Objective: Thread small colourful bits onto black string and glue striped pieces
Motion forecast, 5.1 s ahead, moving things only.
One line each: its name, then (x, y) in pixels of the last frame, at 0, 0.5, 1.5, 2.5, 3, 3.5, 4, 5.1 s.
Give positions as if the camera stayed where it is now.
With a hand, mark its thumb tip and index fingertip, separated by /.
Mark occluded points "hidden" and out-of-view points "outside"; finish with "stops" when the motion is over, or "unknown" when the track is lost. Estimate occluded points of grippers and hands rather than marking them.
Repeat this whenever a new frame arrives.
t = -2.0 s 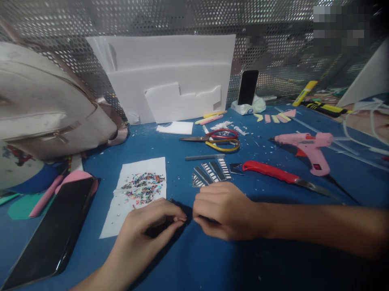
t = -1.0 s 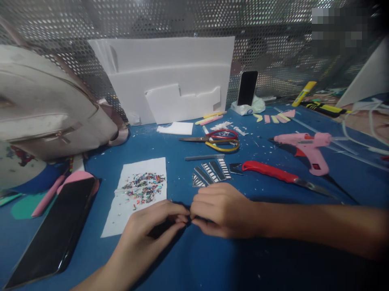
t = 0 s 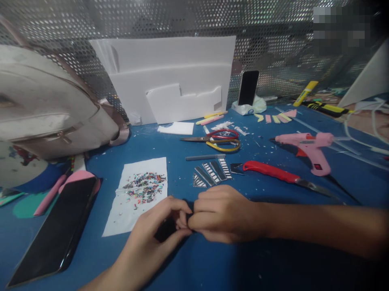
black string: (194, 219) (196, 221) (208, 224) (212, 233) (195, 218) (195, 218) (190, 212) (194, 216)
left hand: (187, 227)/(189, 220) (186, 226)/(191, 228) (185, 230)/(198, 238) (186, 229)/(201, 237) (186, 234)/(202, 241) (189, 239)/(204, 244) (192, 246)/(206, 248) (191, 249)/(208, 250)
right hand: (198, 229)/(197, 227) (202, 219)/(199, 223) (202, 216)/(198, 221) (200, 227)/(196, 226) (197, 215)/(194, 217) (197, 214)/(195, 216) (196, 219)/(195, 221) (196, 215)/(193, 215)

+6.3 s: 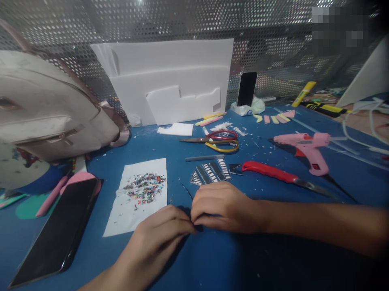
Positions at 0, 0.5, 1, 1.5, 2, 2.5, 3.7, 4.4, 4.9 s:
black string: (192, 210) (193, 210) (193, 210) (192, 204) stops
left hand: (184, 230)/(199, 235) (182, 231)/(198, 238) (182, 231)/(199, 240) (180, 239)/(195, 241) (154, 192)/(160, 193) (154, 191)/(157, 193) (145, 185)/(151, 186) (130, 183)/(131, 185) (127, 181)/(128, 183)

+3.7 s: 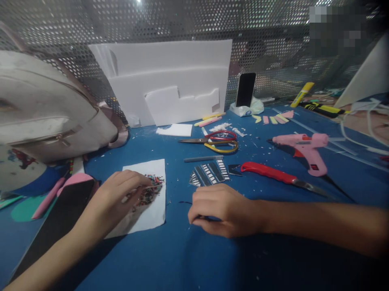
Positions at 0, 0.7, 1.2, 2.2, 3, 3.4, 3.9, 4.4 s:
left hand: (143, 186)/(149, 188) (128, 184)/(129, 186) (125, 182)/(126, 184) (127, 185)/(127, 187) (126, 184)/(126, 187) (127, 185)/(128, 188) (128, 186)/(129, 189) (125, 183)/(127, 186)

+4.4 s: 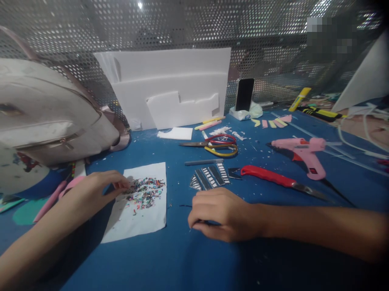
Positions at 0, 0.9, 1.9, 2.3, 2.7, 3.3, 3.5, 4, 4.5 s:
left hand: (126, 187)/(128, 190) (116, 178)/(120, 178) (130, 181)/(137, 181) (130, 183)/(147, 180) (134, 185)/(146, 181) (137, 183)/(135, 186) (138, 186)/(137, 188) (138, 184)/(145, 181) (140, 186)/(145, 184)

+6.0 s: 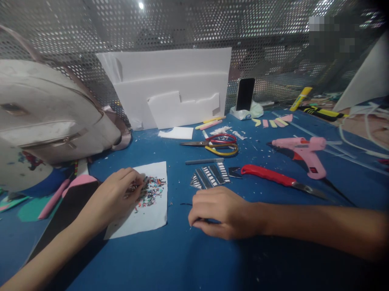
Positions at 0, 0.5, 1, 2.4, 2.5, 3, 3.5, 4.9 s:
small blue bead: hidden hidden hidden hidden (159, 192) (153, 189) (152, 186) (161, 186)
left hand: (140, 185)/(139, 188) (133, 182)/(133, 186) (131, 180)/(131, 183) (148, 189)/(149, 192) (154, 195)/(153, 197) (151, 190)/(153, 191) (149, 185)/(152, 189) (144, 179)/(146, 186)

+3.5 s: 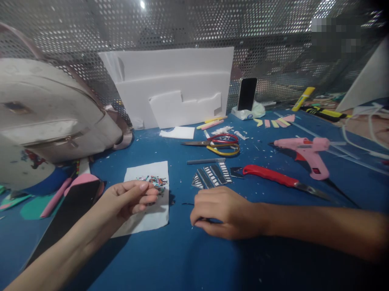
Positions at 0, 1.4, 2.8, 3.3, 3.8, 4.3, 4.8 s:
small blue bead: (154, 185) (163, 186) (161, 191) (175, 214) (182, 222) (183, 224) (184, 225)
left hand: (151, 185)/(154, 189) (147, 179)/(148, 186) (149, 183)/(148, 191) (169, 213)/(172, 220) (179, 223)/(179, 226) (180, 221)/(181, 226) (179, 222)/(182, 229)

